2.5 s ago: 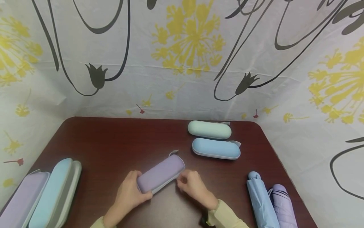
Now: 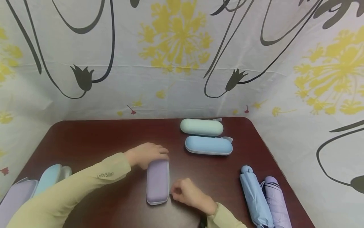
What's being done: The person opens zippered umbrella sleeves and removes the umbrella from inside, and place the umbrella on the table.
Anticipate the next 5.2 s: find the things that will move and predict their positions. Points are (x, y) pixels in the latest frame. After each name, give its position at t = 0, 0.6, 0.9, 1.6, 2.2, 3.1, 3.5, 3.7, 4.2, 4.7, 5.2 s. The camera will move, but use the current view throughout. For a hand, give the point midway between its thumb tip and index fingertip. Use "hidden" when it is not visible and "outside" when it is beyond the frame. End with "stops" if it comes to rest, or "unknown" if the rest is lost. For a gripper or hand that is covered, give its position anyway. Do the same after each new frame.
left hand: (161, 161) (155, 163) (153, 163) (150, 166) (146, 168) (145, 170) (145, 171) (144, 171) stops
right hand: (175, 195) (180, 189) (182, 189) (185, 189) (186, 187) (187, 186) (187, 186) (188, 186) (189, 183) (187, 186) (183, 183)

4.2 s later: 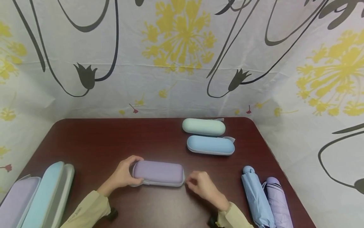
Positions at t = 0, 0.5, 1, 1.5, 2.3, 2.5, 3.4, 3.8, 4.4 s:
left hand: (146, 171) (147, 171) (147, 173) (148, 173) (147, 174) (146, 174) (147, 161) (155, 155) (161, 158)
right hand: (191, 183) (189, 185) (185, 182) (172, 185) (170, 177) (177, 169) (182, 182) (175, 192) (178, 181)

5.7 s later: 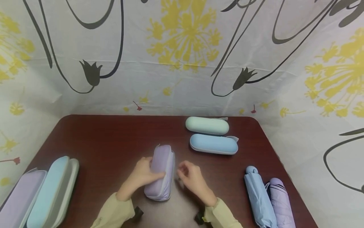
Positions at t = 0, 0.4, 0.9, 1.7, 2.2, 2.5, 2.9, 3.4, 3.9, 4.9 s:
purple zippered umbrella case: (160, 173) (156, 173) (154, 172) (153, 172) (153, 171) (144, 171) (114, 175) (98, 178) (92, 181) (90, 181)
plain lavender folded umbrella: (167, 177) (167, 177) (163, 174) (163, 171) (169, 164) (183, 170) (217, 189) (235, 194) (240, 196) (249, 198)
blue folded umbrella: (260, 198) (260, 198) (260, 198) (260, 198) (260, 198) (260, 198) (260, 198) (260, 198) (263, 196) (272, 198)
left hand: (163, 167) (152, 167) (151, 170) (151, 170) (150, 168) (138, 168) (107, 170) (93, 174) (91, 180) (92, 179)
right hand: (181, 170) (173, 166) (166, 161) (163, 159) (171, 151) (185, 157) (218, 173) (237, 179) (242, 181) (250, 184)

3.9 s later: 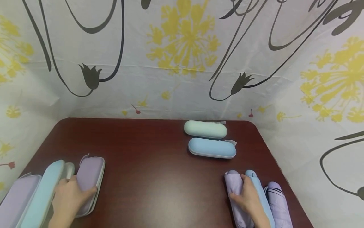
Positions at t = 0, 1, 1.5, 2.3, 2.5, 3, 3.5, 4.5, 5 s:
plain lavender folded umbrella: (238, 200) (247, 203) stops
blue capsule-shaped umbrella case: (212, 148) (212, 148) (212, 148) (212, 148) (212, 148) (212, 148) (212, 148) (186, 159) (168, 170)
blue folded umbrella: (261, 200) (270, 202) stops
lavender folded umbrella with dark stripes: (279, 207) (286, 207) stops
left hand: (88, 184) (89, 183) (91, 176) (161, 152) (173, 149) (191, 148) (196, 146) (168, 157) (149, 169)
right hand: (241, 185) (248, 188) (246, 186) (241, 161) (239, 157) (236, 152) (233, 150) (209, 160) (193, 171)

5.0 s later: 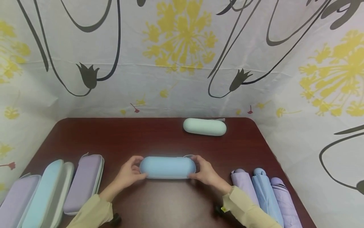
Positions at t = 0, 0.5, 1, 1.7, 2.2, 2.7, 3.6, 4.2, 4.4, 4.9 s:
left hand: (149, 167) (150, 168) (152, 169) (152, 169) (151, 169) (151, 169) (150, 169) (149, 174) (150, 176) (153, 178)
right hand: (193, 168) (191, 163) (188, 160) (188, 162) (191, 159) (198, 163) (197, 170) (194, 172) (189, 173) (183, 175)

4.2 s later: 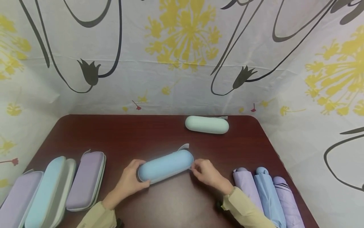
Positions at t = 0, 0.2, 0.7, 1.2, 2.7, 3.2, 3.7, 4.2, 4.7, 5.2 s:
left hand: (151, 172) (151, 174) (154, 176) (158, 180) (175, 140) (180, 149) (170, 150) (165, 152) (160, 158) (158, 163)
right hand: (196, 170) (191, 171) (184, 173) (185, 172) (186, 187) (186, 188) (192, 186) (197, 191) (200, 188) (196, 182)

